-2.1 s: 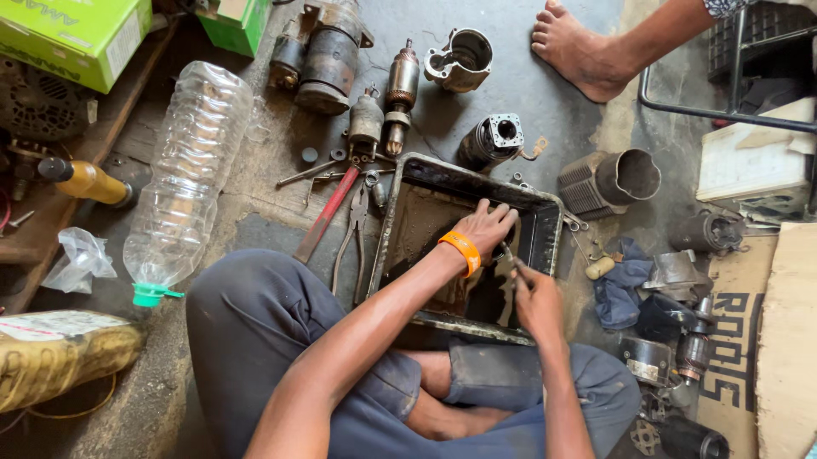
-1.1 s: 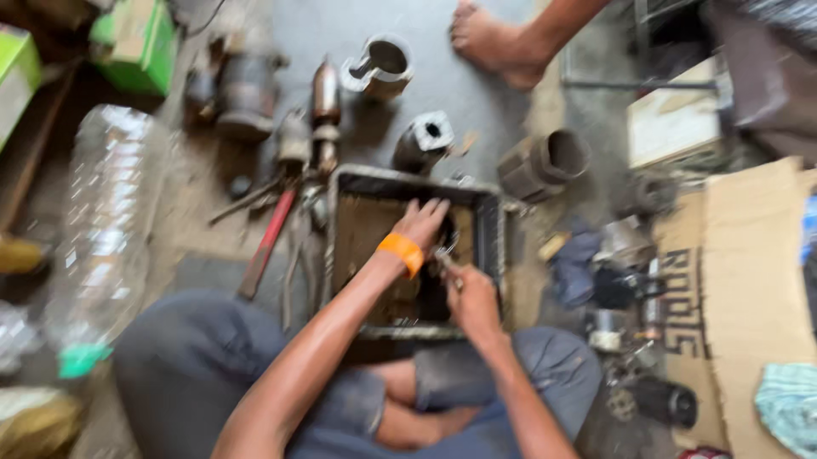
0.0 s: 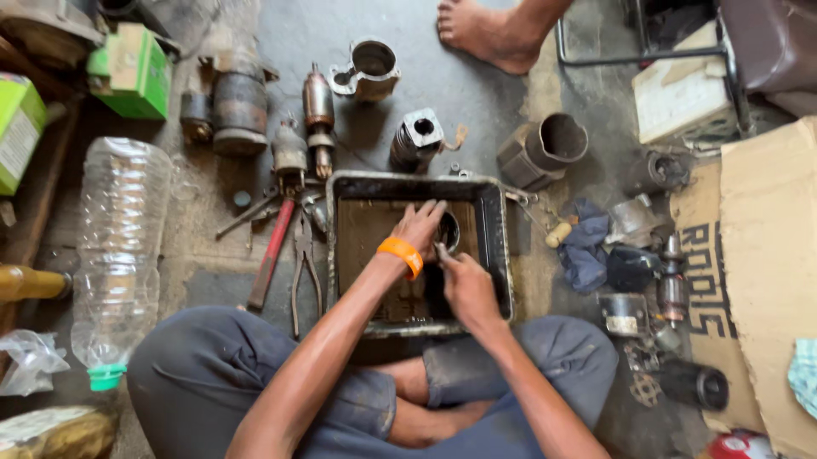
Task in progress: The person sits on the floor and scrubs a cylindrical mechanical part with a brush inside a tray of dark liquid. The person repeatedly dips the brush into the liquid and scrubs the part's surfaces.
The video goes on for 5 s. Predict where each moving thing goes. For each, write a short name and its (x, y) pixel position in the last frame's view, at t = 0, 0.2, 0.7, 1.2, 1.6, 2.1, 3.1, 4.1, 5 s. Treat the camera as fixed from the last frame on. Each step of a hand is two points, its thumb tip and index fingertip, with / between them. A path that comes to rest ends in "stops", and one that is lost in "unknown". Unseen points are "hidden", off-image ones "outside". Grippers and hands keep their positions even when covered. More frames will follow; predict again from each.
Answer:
small cleaning brush: (446, 259) (444, 257) (460, 238) (444, 257) (445, 262) (456, 258) (455, 270) (473, 265) (474, 261)
dark cylindrical metal cup: (442, 232) (441, 232) (442, 229) (442, 229) (443, 232) (441, 234) (450, 235) (452, 247) (452, 247)
left hand: (438, 244)/(444, 195) (433, 246)/(444, 196) (432, 242)/(442, 198) (433, 248)/(444, 197) (434, 250)/(445, 199) (426, 248)/(449, 200) (444, 229)/(466, 204) (451, 243)/(456, 239) (447, 248)/(449, 244)
right hand: (459, 261)/(451, 254) (459, 264)/(450, 258) (462, 264)/(451, 254) (460, 261)/(451, 256) (460, 267)/(451, 258) (459, 272)/(451, 262) (460, 274)/(454, 266) (478, 291)/(483, 289) (475, 274)/(465, 264)

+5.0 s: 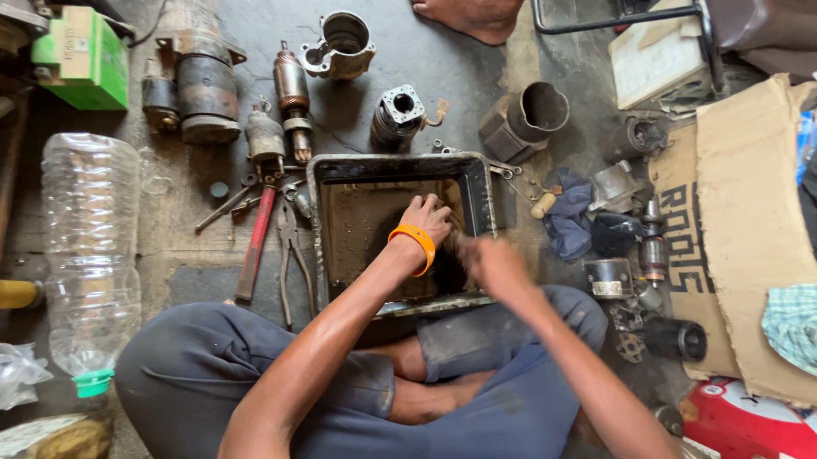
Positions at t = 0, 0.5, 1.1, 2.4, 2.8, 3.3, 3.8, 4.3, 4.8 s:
small cleaning brush: (465, 245) (467, 248) (462, 269) (443, 273) (443, 270) (455, 267) (451, 266) (448, 261) (490, 278)
dark cylindrical metal cup: (442, 232) (444, 236) (429, 227) (429, 237) (432, 230) (435, 236) (434, 235) (433, 227) (411, 217)
left hand: (436, 233)/(439, 229) (440, 237)/(441, 233) (410, 223)/(432, 193) (434, 225)/(446, 212) (435, 225)/(446, 210) (435, 225)/(446, 213) (438, 224)/(446, 213) (429, 229)/(445, 208) (399, 226)/(420, 182)
right hand: (466, 257)/(456, 249) (472, 267)/(464, 261) (467, 281)/(462, 267) (450, 272)/(443, 265) (450, 273)/(444, 268) (452, 273)/(446, 265) (449, 270)/(444, 257) (446, 270)/(438, 256) (499, 272)/(482, 257)

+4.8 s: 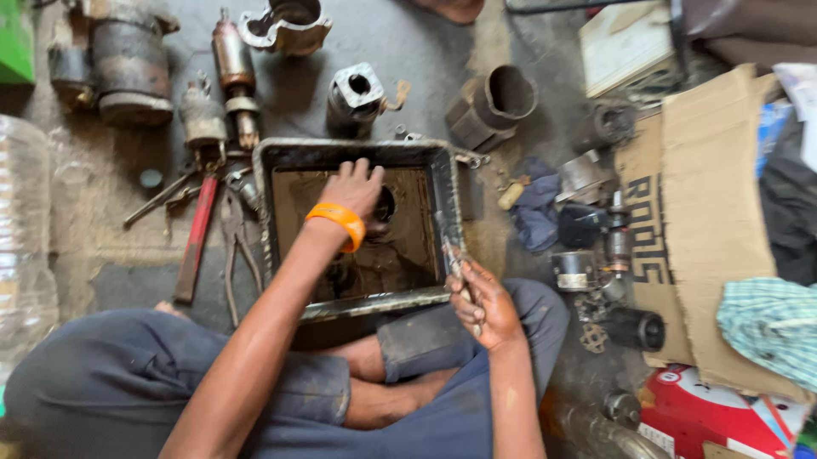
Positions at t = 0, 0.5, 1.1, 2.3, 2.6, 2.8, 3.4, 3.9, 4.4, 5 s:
small cleaning brush: (458, 274) (406, 267) (428, 228) (415, 253) (430, 245) (418, 256) (417, 261) (418, 275) (429, 229) (418, 244)
dark cylindrical metal cup: (374, 207) (385, 202) (393, 203) (397, 213) (394, 216) (393, 214) (396, 220) (395, 204) (397, 207) (392, 211)
left hand: (362, 216)/(383, 167) (380, 228)/(392, 164) (386, 227)/(391, 172) (385, 229)/(413, 190) (375, 233)/(408, 199) (381, 227)/(410, 200) (391, 219)/(420, 200) (391, 234)/(390, 164) (384, 226)/(405, 178) (381, 240)/(405, 184)
right hand: (468, 267)/(450, 251) (417, 272)/(413, 261) (443, 237)/(432, 218) (441, 262)/(436, 258) (452, 256)/(432, 240) (446, 255)/(428, 242) (432, 273)/(414, 253) (432, 278)/(425, 271) (441, 250)/(432, 238) (434, 260)/(422, 252)

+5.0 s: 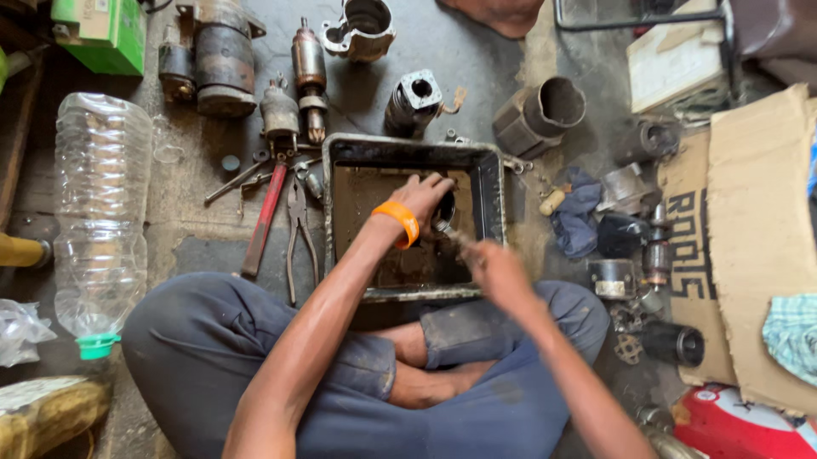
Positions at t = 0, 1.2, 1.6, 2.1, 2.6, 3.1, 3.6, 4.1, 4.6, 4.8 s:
left hand: (425, 235)/(450, 184) (410, 233)/(445, 190) (414, 230)/(449, 195) (426, 215)/(449, 201) (426, 219)/(450, 195) (423, 243)/(442, 195) (425, 240)/(447, 198) (406, 215)/(429, 171) (416, 233)/(436, 182) (420, 237)/(437, 186)
right hand: (474, 255)/(463, 247) (474, 253)/(462, 237) (475, 249)/(466, 249) (462, 256)/(454, 242) (466, 259)/(455, 252) (457, 257)/(449, 248) (463, 256)/(458, 243) (468, 258)/(463, 245) (461, 255)/(455, 240) (460, 259)/(452, 247)

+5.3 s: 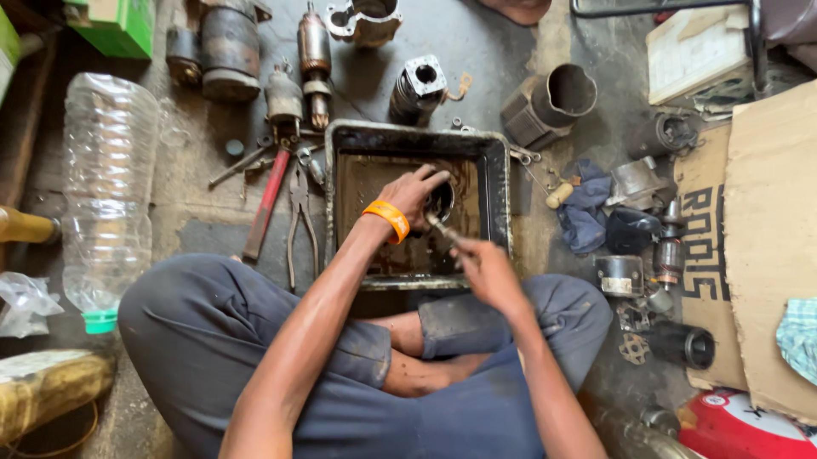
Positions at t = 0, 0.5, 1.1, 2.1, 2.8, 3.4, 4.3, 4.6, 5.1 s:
left hand: (423, 227)/(446, 174) (413, 223)/(449, 180) (427, 223)/(443, 170) (417, 227)/(450, 188) (420, 226)/(435, 168) (423, 223)/(451, 180) (421, 210)/(447, 176) (427, 227)/(452, 194) (435, 195)/(459, 171)

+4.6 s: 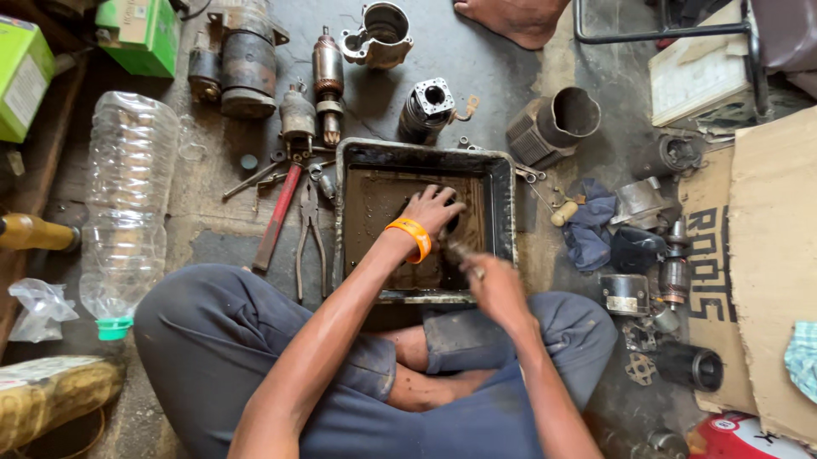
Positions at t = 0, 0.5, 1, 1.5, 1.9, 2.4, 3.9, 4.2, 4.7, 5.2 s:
small cleaning brush: (462, 258) (460, 250) (460, 253) (489, 246) (459, 265) (454, 258) (510, 231) (494, 238) (489, 244) (495, 239)
dark cylindrical metal cup: (440, 219) (441, 218) (441, 215) (441, 218) (440, 207) (442, 218) (445, 228) (437, 221) (439, 252) (434, 251)
left hand: (434, 243)/(459, 210) (442, 212)/(465, 188) (425, 235)/(452, 189) (429, 217)/(458, 191) (421, 230)/(439, 178) (432, 225)/(458, 188) (448, 242)/(441, 204) (431, 206)/(432, 194) (439, 254)/(453, 229) (428, 249)/(454, 223)
right hand: (469, 262)/(465, 250) (466, 260)/(461, 248) (483, 269)/(470, 259) (487, 258)/(483, 244) (469, 278)/(463, 269) (460, 257)/(448, 246) (510, 246)/(506, 225) (498, 253)/(491, 234) (491, 258)/(484, 240) (496, 252)/(492, 235)

